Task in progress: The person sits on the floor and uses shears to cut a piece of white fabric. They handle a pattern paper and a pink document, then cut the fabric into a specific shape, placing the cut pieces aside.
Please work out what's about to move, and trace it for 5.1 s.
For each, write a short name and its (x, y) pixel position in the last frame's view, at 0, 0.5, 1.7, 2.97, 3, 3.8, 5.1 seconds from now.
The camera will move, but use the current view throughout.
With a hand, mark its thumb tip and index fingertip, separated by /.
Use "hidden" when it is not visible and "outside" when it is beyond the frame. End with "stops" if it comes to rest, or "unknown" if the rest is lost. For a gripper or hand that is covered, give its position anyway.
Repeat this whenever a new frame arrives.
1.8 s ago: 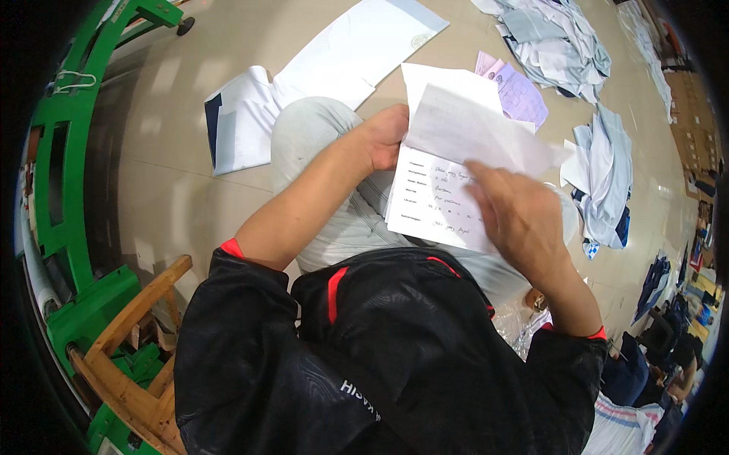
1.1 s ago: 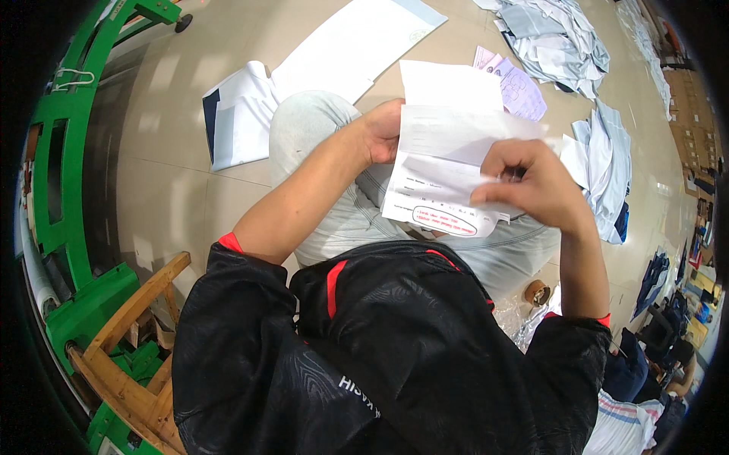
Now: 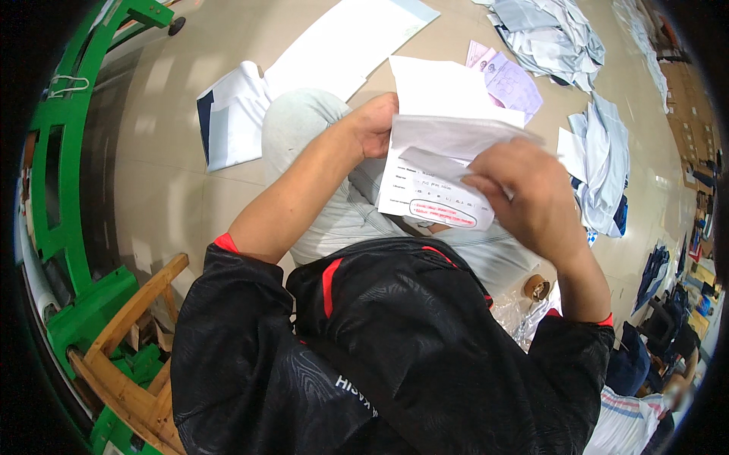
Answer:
stack of white order forms: (447, 150) (444, 142) (445, 137) (446, 144) (447, 144) (449, 135) (451, 147)
left hand: (427, 95)/(446, 108) (424, 89)/(449, 106) (424, 87)/(451, 104) (424, 94)/(445, 110) (424, 94)/(445, 110) (418, 83)/(439, 100) (447, 101)/(461, 78)
right hand: (478, 184)/(483, 175) (449, 174)/(461, 153) (441, 216)/(444, 176) (487, 133)/(485, 122) (489, 133)/(486, 123) (468, 173)/(461, 158) (547, 204)/(523, 166)

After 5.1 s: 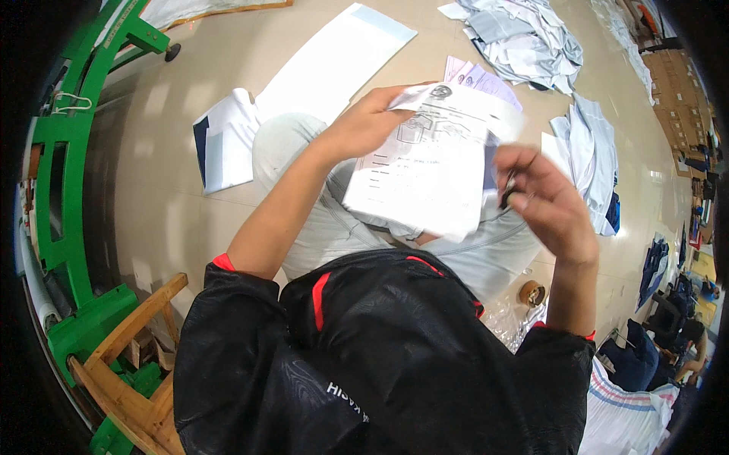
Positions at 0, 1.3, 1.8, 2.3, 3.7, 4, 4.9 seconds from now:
stack of white order forms: (427, 159) (347, 112) (41, 237) hidden hidden hidden hidden
black binder clip: (507, 193) (344, 28) (50, 299) hidden hidden hidden hidden
left hand: (418, 115)/(432, 93) (323, 70)/(332, 57) (53, 266)/(44, 268) unknown
right hand: (515, 199)/(490, 168) (529, 183)/(575, 101) (470, 150)/(474, 114) (462, 146)/(464, 115) (600, 433)/(593, 408) (545, 322)/(518, 310) (398, 338)/(381, 317)

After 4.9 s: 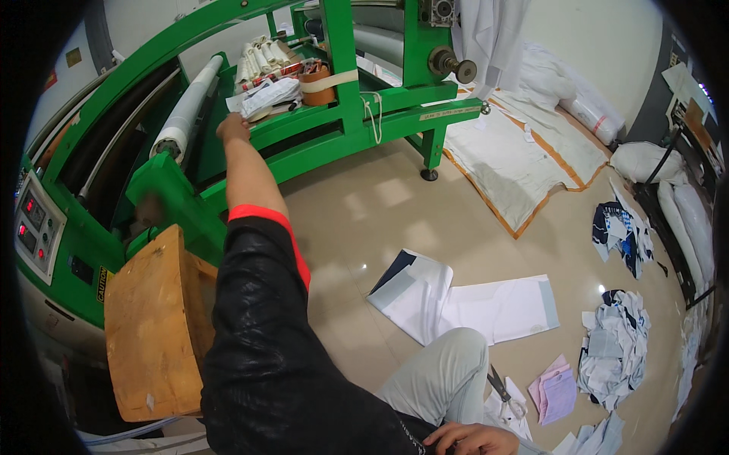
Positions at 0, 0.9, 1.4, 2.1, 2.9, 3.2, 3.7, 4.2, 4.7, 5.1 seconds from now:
stack of white order forms: (264, 97) (476, 391) (473, 377) (425, 367) (449, 362) (463, 366) (463, 377) (448, 381) (465, 401) (476, 426)
black binder clip: hidden (504, 331) (543, 329) (534, 348) (528, 361) (528, 367) (509, 360) hidden hidden hidden
pattern sheets with navy swatch: hidden hidden (485, 370) (486, 331) (491, 288) stops
left hand: (235, 107)/(238, 112) (462, 324)/(470, 306) (460, 348)/(468, 341) (434, 342)/(439, 336) (439, 341)/(447, 336) (457, 348)/(464, 342) (455, 359)/(466, 355) (457, 363)/(469, 353) (468, 383)/(478, 371) (476, 411)/(483, 407)
right hand: outside (491, 344)/(502, 311) (515, 334)/(522, 329) (517, 304)/(519, 303) (526, 349)/(526, 347) (522, 367)/(523, 362) (517, 367)/(521, 348) (483, 361)/(489, 348) (496, 375)/(499, 378) (504, 415)/(505, 417)

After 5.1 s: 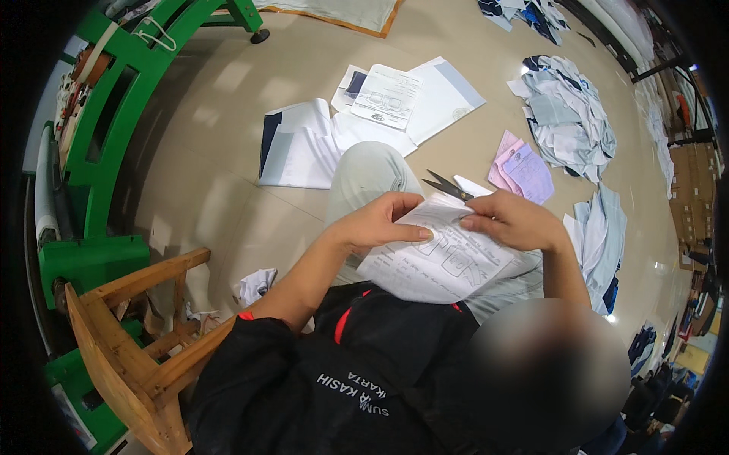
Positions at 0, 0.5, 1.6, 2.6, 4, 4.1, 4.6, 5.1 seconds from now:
stack of white order forms: (442, 253) (447, 197) (470, 233) (63, 100) hidden hidden hidden hidden
white-handled shears: (461, 195) (461, 195) (461, 195) (461, 195) (464, 209) (464, 208) (463, 200) (464, 202)
long white fabric with navy and grey bands: (342, 134) (342, 134) (342, 134) (342, 134) (345, 140) (342, 139) (351, 138) (361, 137)
left hand: (429, 234)/(438, 224) (431, 179)/(436, 172) (431, 228)/(468, 215) (60, 124)/(64, 126) (385, 150)/(381, 125) (383, 149)/(378, 123) (363, 174)/(366, 156) (426, 144)/(441, 122)
right hand: (465, 224)/(472, 226) (513, 227)/(502, 217) (505, 256)/(515, 224) (456, 208)/(456, 174) (490, 223)/(487, 217) (486, 226)/(483, 219) (478, 225)/(480, 219) (476, 226)/(478, 218)

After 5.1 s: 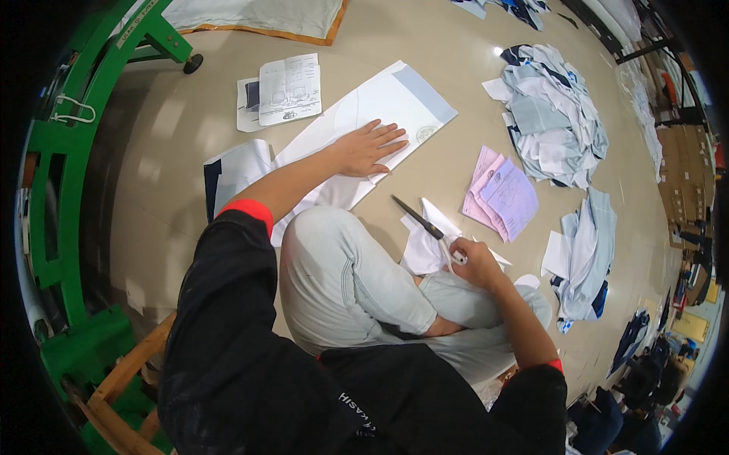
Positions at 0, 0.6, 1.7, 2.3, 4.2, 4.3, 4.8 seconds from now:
white-handled shears: (436, 233) (431, 228) (415, 228) (410, 227) (379, 182) (379, 180) (375, 160)
left hand: (389, 171)/(405, 143) (376, 151)/(375, 118) (347, 135)/(348, 118) (354, 160)/(344, 140) (354, 200)/(346, 171) stops
right hand: (451, 264)/(453, 253) (435, 249)/(432, 231) (419, 255)/(419, 234) (411, 249)/(411, 229) (366, 198)/(379, 181) (366, 196)/(377, 182) (363, 174)/(372, 166)

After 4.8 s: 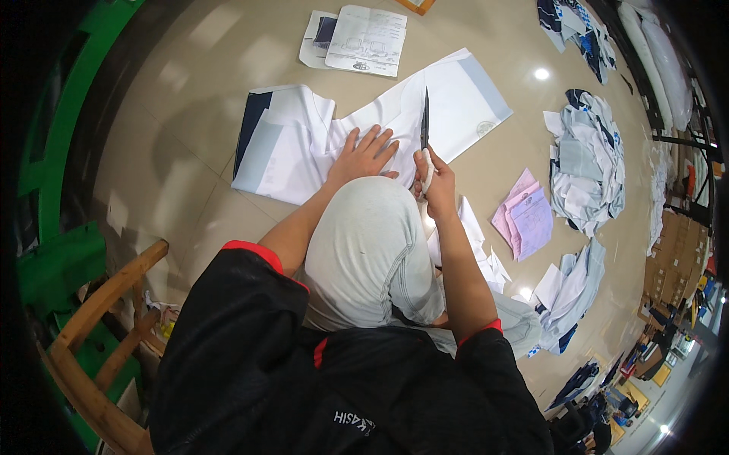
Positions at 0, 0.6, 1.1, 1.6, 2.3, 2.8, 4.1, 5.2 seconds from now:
white-handled shears: (425, 142) (430, 127) (435, 118) (436, 112) (502, 220) (478, 241) (478, 207) (478, 204)
long white fabric with navy and grey bands: (347, 134) (347, 134) (347, 132) (343, 134) (314, 126) stops
white fabric panel with grey band: hidden hidden hidden (469, 93) (461, 106) (417, 116) (437, 112) (438, 112)
left hand: (395, 174)/(395, 143) (395, 175)/(394, 143) (394, 175)/(394, 145) (395, 175)/(393, 144) (454, 140)/(450, 95) (434, 156)/(437, 102) (414, 151)/(420, 120) (416, 151)/(419, 121)
right hand: (416, 153)/(421, 147) (423, 134)/(423, 135) (433, 125)/(429, 132) (432, 124)/(432, 123) (513, 245)/(487, 240) (475, 263)/(474, 240) (475, 229)/(475, 211) (475, 223)/(477, 208)

